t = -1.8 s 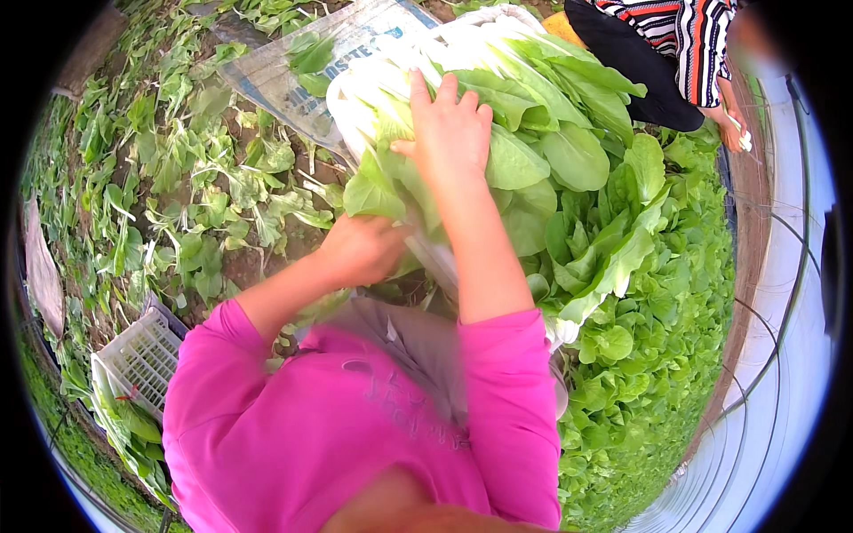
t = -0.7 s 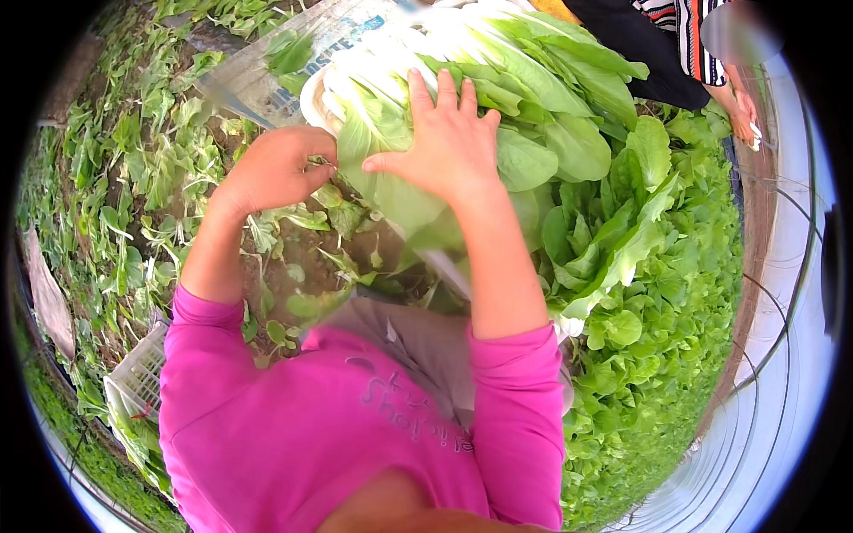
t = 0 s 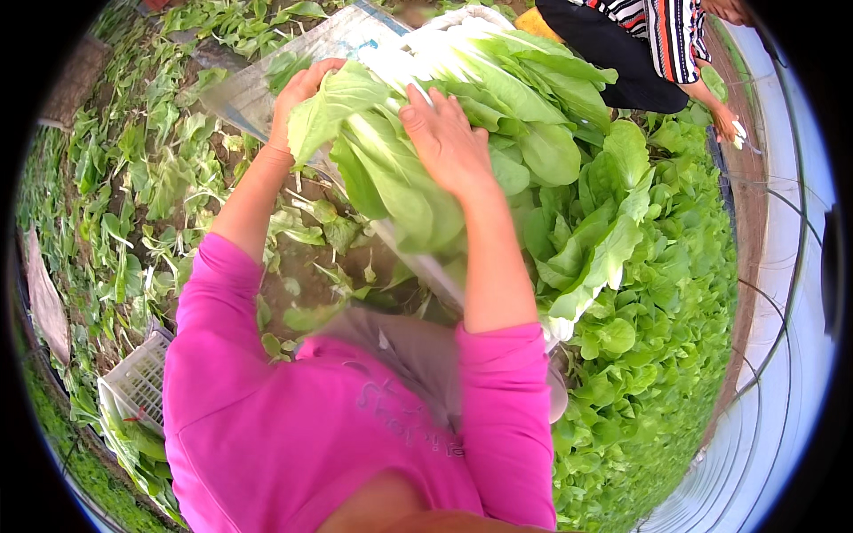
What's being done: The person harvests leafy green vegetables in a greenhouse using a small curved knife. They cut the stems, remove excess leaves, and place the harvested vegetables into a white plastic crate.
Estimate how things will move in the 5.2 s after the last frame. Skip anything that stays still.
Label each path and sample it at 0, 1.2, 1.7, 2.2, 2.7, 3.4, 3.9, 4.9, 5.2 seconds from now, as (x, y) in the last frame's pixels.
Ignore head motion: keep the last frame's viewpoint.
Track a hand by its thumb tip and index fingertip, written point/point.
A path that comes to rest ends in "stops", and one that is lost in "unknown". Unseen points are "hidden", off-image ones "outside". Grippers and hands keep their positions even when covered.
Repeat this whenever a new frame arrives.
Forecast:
bunch of white-stemmed bok choy: (393, 140) (402, 143) (416, 143) (429, 148) (419, 158) (430, 129) (424, 148) (433, 136) (452, 134)
left hand: (331, 78)/(340, 71) (367, 180)/(374, 173) (386, 138)/(401, 109) (423, 125)/(433, 98) (397, 104)/(413, 79) (414, 122)/(438, 88) (409, 141)/(429, 113) (455, 142)/(474, 116) (487, 95)/(488, 71)
right hand: (387, 121)/(419, 89) (414, 148)/(407, 95) (409, 142)/(408, 98) (379, 201)/(391, 145) (405, 201)/(391, 167) (392, 199)/(380, 172) (381, 240)/(368, 212) (456, 282)/(471, 263) (471, 365)/(490, 337)

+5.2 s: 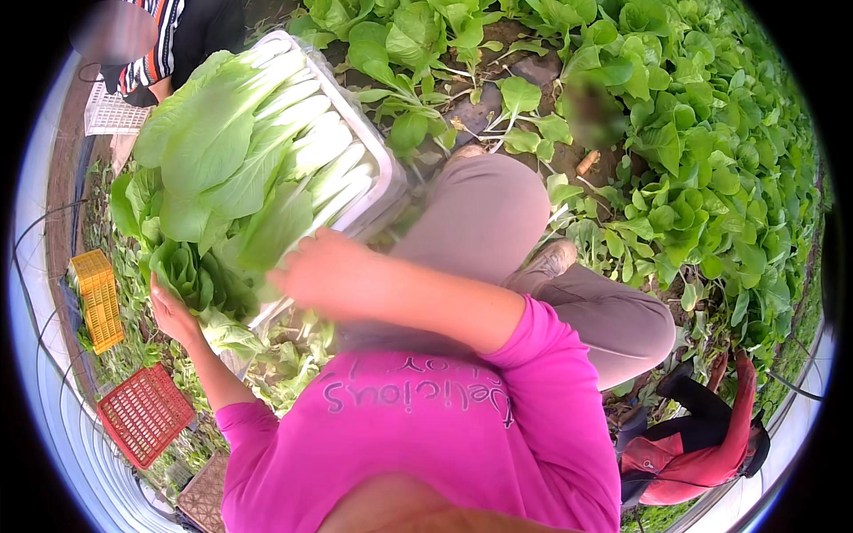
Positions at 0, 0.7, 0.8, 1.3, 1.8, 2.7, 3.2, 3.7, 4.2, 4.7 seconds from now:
small curved knife with wooden handle: (589, 161) (584, 158) (585, 165) (581, 162) (481, 60) (527, 64) (551, 69) (540, 82) (469, 49) (459, 54)
bunch of white-stemmed bok choy: hidden hidden (459, 22) (411, 37) (409, 49) (462, 54) (482, 63) (443, 49) (393, 51) (384, 49)
left hand: (156, 285)/(153, 270) (507, 61)/(508, 58) (522, 77)/(523, 76) (451, 53)/(449, 46) (438, 68)/(435, 59) (468, 68)/(468, 63) (506, 96)/(513, 75) (469, 50)/(471, 46) (418, 52)/(420, 47) (406, 64)/(410, 54)
right hand: (322, 297)/(293, 276) (571, 168)/(579, 169) (570, 170)/(581, 172) (562, 166)/(571, 164) (483, 64)/(484, 60) (516, 63)/(514, 70) (534, 66)/(540, 71) (527, 82)/(540, 82) (471, 54)/(471, 53) (460, 57)/(458, 57)

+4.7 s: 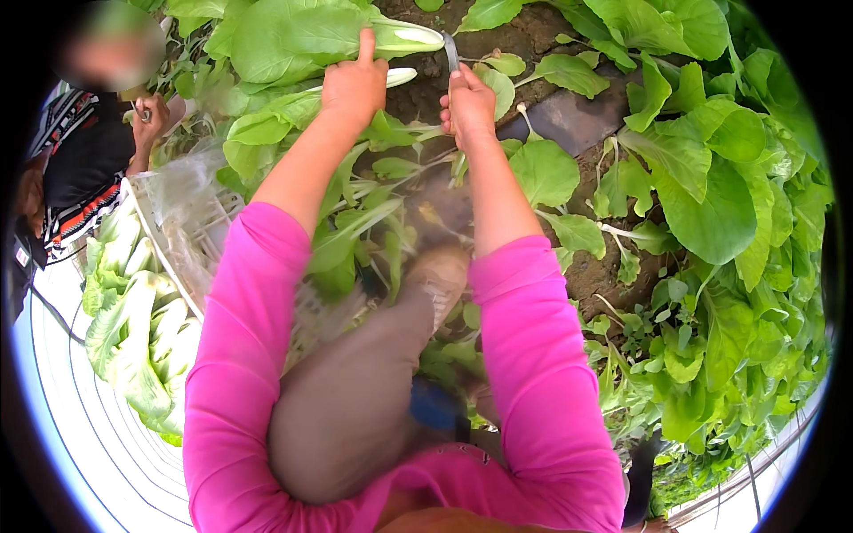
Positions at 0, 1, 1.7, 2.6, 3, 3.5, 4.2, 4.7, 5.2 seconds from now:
small curved knife with wooden handle: (453, 67) (697, 219) (636, 277) (639, 205) (455, 159) (453, 164) (436, 123) (408, 145) (410, 144)
bunch of white-stemmed bok choy: (327, 67) (488, 145) (444, 313) (382, 196) (306, 150) (302, 156) (296, 160) (301, 167) (304, 173)
left hand: (362, 94)/(369, 71) (512, 201)/(537, 175) (529, 300)/(558, 251) (442, 206)/(461, 174) (350, 147)/(358, 130) (344, 151)/(343, 137) (342, 155)/(340, 144) (344, 169)/(345, 157) (348, 176)/(351, 165)
right hand: (452, 75)/(453, 66) (662, 187)/(663, 173) (600, 289)/(611, 249) (581, 231)/(601, 205) (457, 180)/(459, 162) (456, 183)/(460, 154) (437, 134)/(435, 117) (408, 162)/(415, 139) (399, 160)/(409, 145)

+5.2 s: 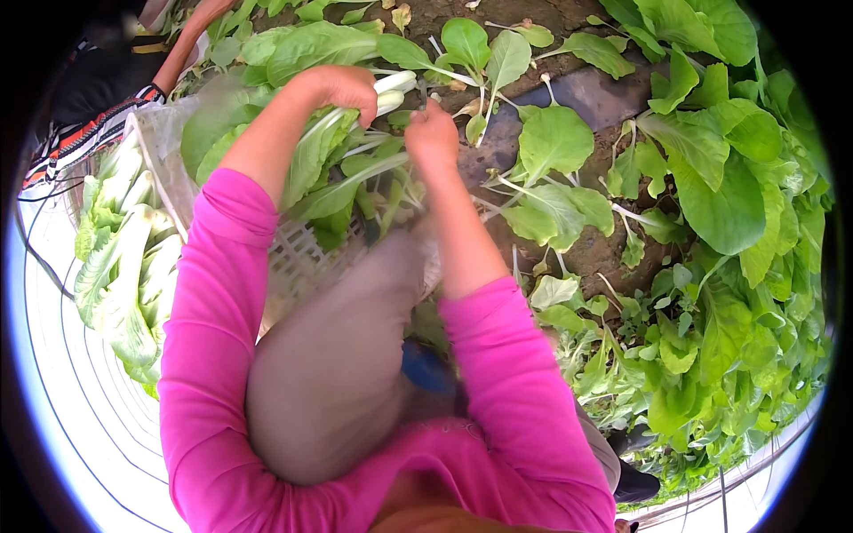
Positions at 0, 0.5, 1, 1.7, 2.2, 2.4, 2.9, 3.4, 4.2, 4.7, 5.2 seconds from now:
small curved knife with wooden handle: (429, 101) (458, 131) (633, 199) (572, 140) (486, 68) (437, 70) (429, 61) (445, 79) (721, 316) (694, 278) (441, 199)
bunch of white-stemmed bok choy: (317, 120) (323, 111) (403, 163) (380, 132) (304, 103) (307, 108) (305, 107) (303, 110) (537, 288) (498, 259) (281, 163)
left hand: (363, 125)/(366, 115) (355, 117)/(367, 101) (450, 199)/(496, 151) (436, 130)/(477, 72) (356, 88)/(353, 74) (355, 105)/(354, 88) (358, 108)/(354, 98) (346, 99)/(348, 71) (586, 310)/(677, 253) (563, 287)/(631, 214) (326, 218)/(343, 191)
right hand: (416, 115)/(427, 102) (442, 144)/(464, 135) (567, 167)/(603, 171) (556, 162)/(550, 137) (478, 83)/(482, 70) (446, 81)/(449, 68) (430, 66)/(432, 57) (444, 89)/(452, 84) (663, 298)/(704, 257) (664, 294)/(679, 229) (452, 209)/(448, 193)

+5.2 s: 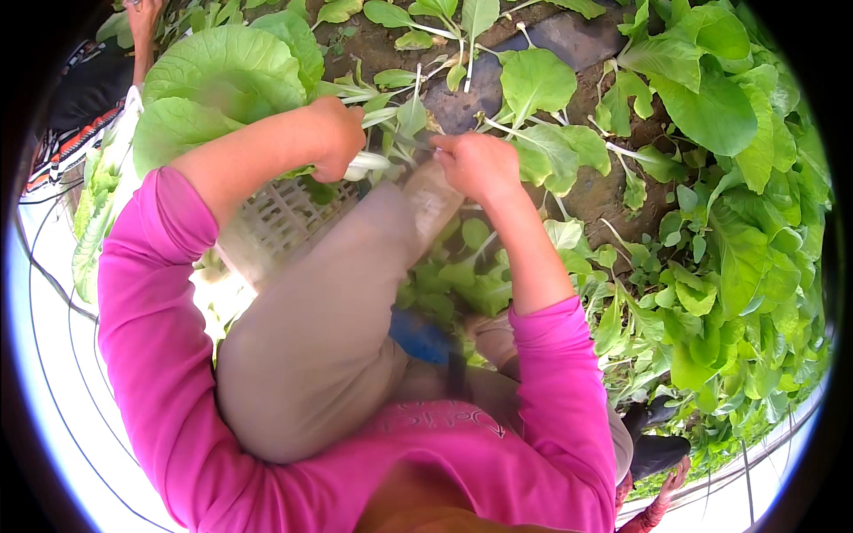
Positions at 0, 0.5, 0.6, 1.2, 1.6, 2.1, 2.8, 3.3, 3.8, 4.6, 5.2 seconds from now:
small curved knife with wooden handle: (432, 147) (426, 125) (424, 126) (454, 113) (619, 71) (669, 128) (511, 72) (399, 114) (387, 128) hidden hidden
bunch of white-stemmed bok choy: (273, 120) (282, 120) (281, 121) (284, 113) (369, 85) (488, 142) (292, 65) (259, 95) (259, 103) (291, 323) outside
left hand: (317, 169)/(334, 146) (326, 166)/(343, 142) (326, 164)/(342, 141) (328, 137)/(361, 108) (404, 92)/(464, 46) (528, 157)/(555, 75) (384, 35)/(430, 4) (304, 135)/(314, 123) (302, 138)/(316, 112) (359, 331)/(566, 298) unknown
right hand: (444, 155)/(439, 141) (431, 135)/(430, 123) (430, 137)/(430, 125) (442, 129)/(453, 121) (568, 56)/(590, 59) (622, 108)/(634, 97) (503, 98)/(514, 80) (406, 123)/(408, 113) (391, 135)/(389, 126) (702, 420)/(747, 407) unknown

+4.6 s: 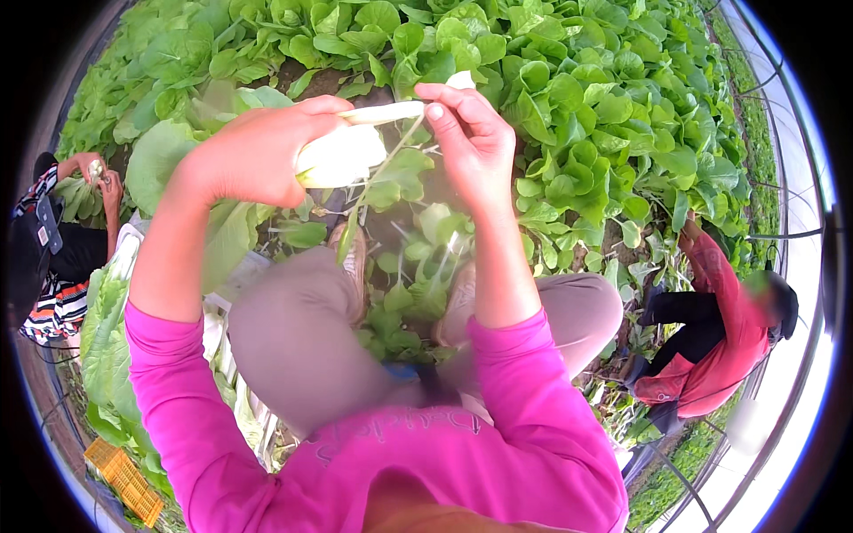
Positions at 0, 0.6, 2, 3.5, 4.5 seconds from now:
bunch of white-stemmed bok choy: (273, 167) (379, 438) (158, 496) (137, 374) (142, 377)
bunch of white-stemmed bok choy: hidden hidden (221, 466) (221, 466) (212, 447)
left hand: (298, 187)/(352, 136) (398, 499)/(537, 106) unknown
right hand: (436, 109)/(432, 85) (812, 287)/(799, 175) (183, 524)/(100, 399) (97, 389)/(77, 343) (103, 394)/(86, 335)

